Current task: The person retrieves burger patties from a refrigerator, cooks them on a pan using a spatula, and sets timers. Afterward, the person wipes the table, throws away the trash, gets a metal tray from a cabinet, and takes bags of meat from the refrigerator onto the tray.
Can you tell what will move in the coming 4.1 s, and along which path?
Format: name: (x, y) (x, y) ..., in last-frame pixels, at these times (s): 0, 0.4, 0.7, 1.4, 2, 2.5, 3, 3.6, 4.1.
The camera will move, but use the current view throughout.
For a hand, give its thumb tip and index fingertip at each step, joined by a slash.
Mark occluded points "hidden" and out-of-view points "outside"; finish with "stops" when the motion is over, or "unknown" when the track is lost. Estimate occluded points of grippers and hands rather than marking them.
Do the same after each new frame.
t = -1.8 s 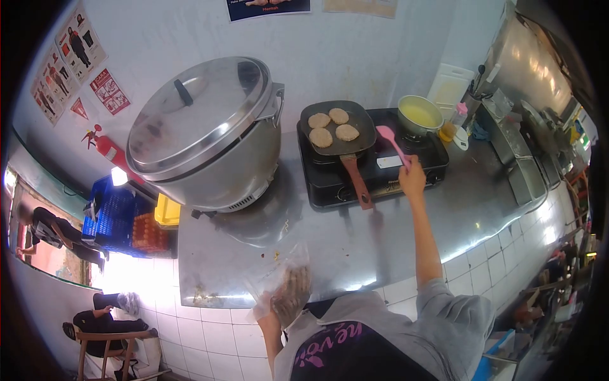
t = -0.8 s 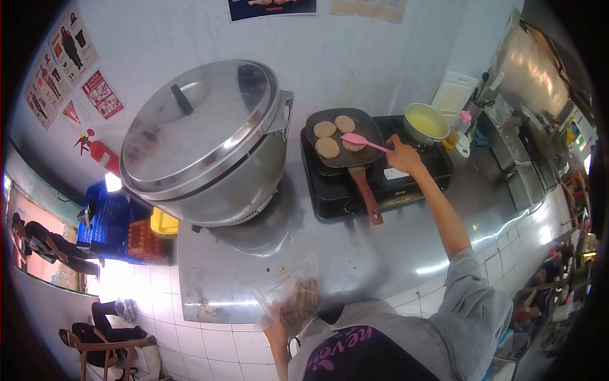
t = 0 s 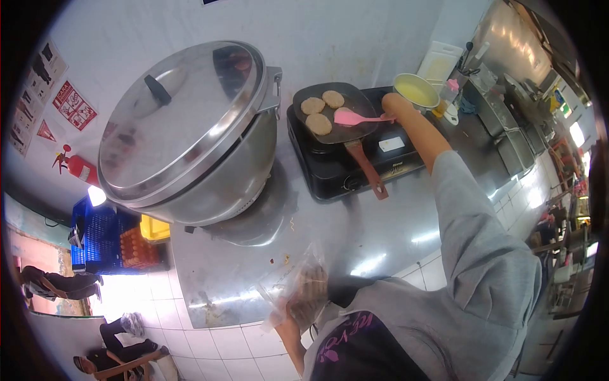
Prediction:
pink spatula: (361, 119) (360, 117) (368, 90) (388, 131) (388, 131) (388, 131) (388, 131) hidden hidden
clear plastic bag of patties: (301, 289) (301, 290) (301, 288) (318, 286) (425, 219) (400, 169) (385, 175) hidden hidden
crumpled white paper: hidden hidden hidden hidden hidden hidden hidden (550, 191) (562, 208)
left hand: (282, 297)/(289, 294) (281, 297)/(287, 295) (280, 295)/(287, 293) (310, 289)/(305, 294) (428, 212)/(425, 212) (411, 159)/(401, 158) (422, 165)/(412, 170) (553, 178)/(551, 178) (561, 207)/(561, 209)
right hand: (382, 116)/(392, 120) (384, 117)/(396, 121) (396, 98)/(398, 101) (418, 204)/(422, 191) (480, 277)/(483, 270) (505, 268)/(507, 262) (496, 269)/(497, 268) (522, 256)/(523, 256) (565, 208)/(567, 209)

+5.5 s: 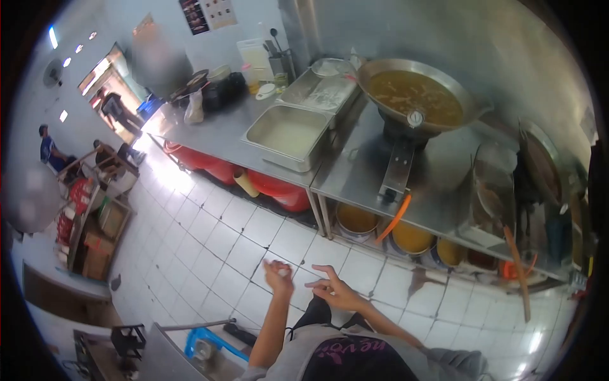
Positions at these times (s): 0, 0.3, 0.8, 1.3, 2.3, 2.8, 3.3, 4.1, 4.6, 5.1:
left hand: (261, 259)/(275, 267) (228, 263)/(240, 272) (385, 243)/(379, 259) (469, 295)/(459, 302) (542, 305)/(537, 313) (572, 296)/(569, 295) (578, 281)/(575, 272) unknown
right hand: (318, 287)/(318, 266) (337, 281)/(339, 273) outside (355, 374)/(356, 374) outside (558, 325)/(559, 323) unknown

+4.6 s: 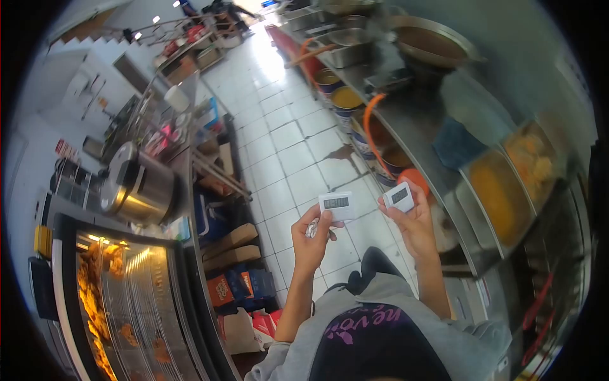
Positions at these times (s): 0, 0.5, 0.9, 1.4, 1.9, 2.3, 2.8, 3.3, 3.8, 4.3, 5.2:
crumpled white paper: (312, 230) (237, 133) (220, 121) (219, 55) (232, 39) (234, 42) (249, 19) (253, 14) (256, 10) (259, 9) (263, 7)
white digital timer: (336, 206) (246, 121) (216, 119) (223, 53) (235, 38) (236, 42) (252, 18) (265, 10) (278, 5) (291, 1) (292, 1)
white digital timer: (400, 198) (294, 90) (238, 80) (292, 57) (314, 33) (304, 45) (305, 36) hidden hidden hidden hidden
left hand: (329, 210)/(333, 201) (242, 119)/(243, 120) (213, 113)/(213, 115) (220, 50)/(222, 51) (233, 35)/(234, 37) (235, 38)/(236, 41) (249, 15)/(251, 16) (261, 7)/(263, 8) (258, 7)/(260, 9) (263, 4)/(264, 6) (249, 11)/(252, 13)
right hand: (391, 208)/(403, 178) (288, 86)/(290, 74) (237, 74)/(238, 67) (288, 52)/(294, 50) (311, 30)/(314, 28) (303, 39)/(308, 38) (302, 34)/(301, 34) (265, 4)/(269, 1) outside outside (262, 7)/(263, 7)

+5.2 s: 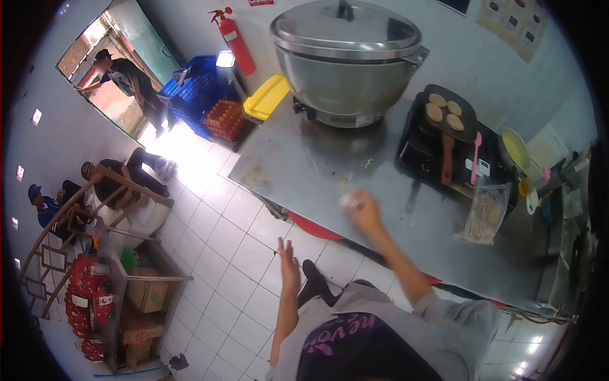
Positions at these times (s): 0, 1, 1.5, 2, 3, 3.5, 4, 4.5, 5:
crumpled white paper: (350, 201) (365, 157) (332, 172) (340, 175) (238, 102) (244, 108) hidden hidden hidden
left hand: (278, 248)/(283, 237) (241, 279)/(255, 285) (207, 256)/(217, 268) (182, 213)/(190, 221) (176, 152)/(181, 161) (184, 138)/(187, 147) (189, 129)/(191, 138) (212, 110)/(213, 112) (176, 225)/(186, 233)
right hand: (349, 203)/(352, 198) (363, 159)/(364, 153) (330, 182)/(332, 171) (340, 176)/(343, 169) (237, 101)/(244, 100) (243, 106)/(249, 107) (277, 109)/(282, 113) (223, 171)/(222, 173) (172, 238)/(191, 222)

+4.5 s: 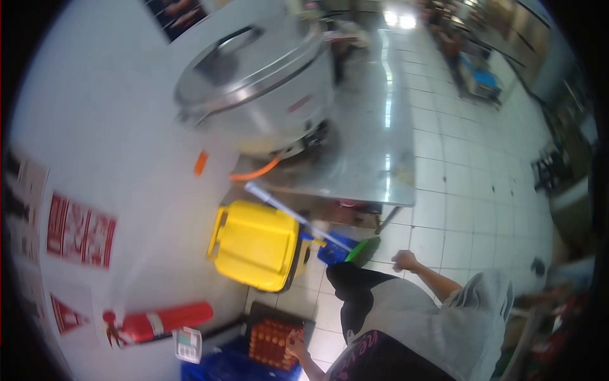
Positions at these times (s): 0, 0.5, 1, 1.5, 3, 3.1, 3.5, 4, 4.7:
left hand: (294, 330)/(296, 329) (494, 199)/(492, 180) (527, 116)/(527, 124) (528, 123)/(526, 129) (521, 77)/(519, 80) (517, 76)/(517, 79) (506, 61)/(504, 62) (502, 43)/(502, 45) (498, 28)/(498, 29)
right hand: (391, 255)/(392, 259) (505, 179)/(483, 174) (516, 170)/(522, 168) (522, 212)/(523, 215) (546, 119)/(546, 121) (543, 100)/(544, 102) (528, 58)/(527, 58) (533, 56)/(532, 56) (530, 47)/(530, 48)

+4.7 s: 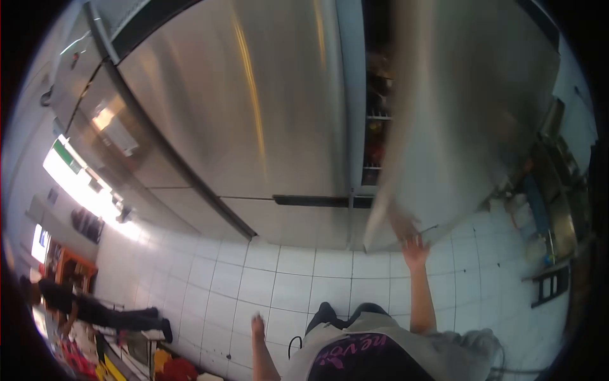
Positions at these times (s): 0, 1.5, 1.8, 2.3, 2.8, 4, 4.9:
steel refrigerator door: (457, 119) (441, 103) (436, 105) (436, 105) (436, 105) hidden hidden
steel refrigerator door: (247, 100) (124, 205) (124, 197) (131, 183) hidden hidden hidden
frosted glass cabinet door: hidden hidden hidden hidden hidden (513, 69) (485, 72)
left hand: (261, 313)/(263, 311) (198, 328)/(202, 317) (185, 292)/(176, 303) (224, 261)/(214, 263) (374, 250)/(370, 252) (534, 92)/(529, 87) (533, 108)/(526, 107)
right hand: (429, 237)/(417, 229) (380, 195)/(382, 198) (373, 206)/(372, 209) (392, 276)/(393, 277) (409, 348)/(408, 349) (518, 261)/(517, 262) (502, 90)/(502, 89)

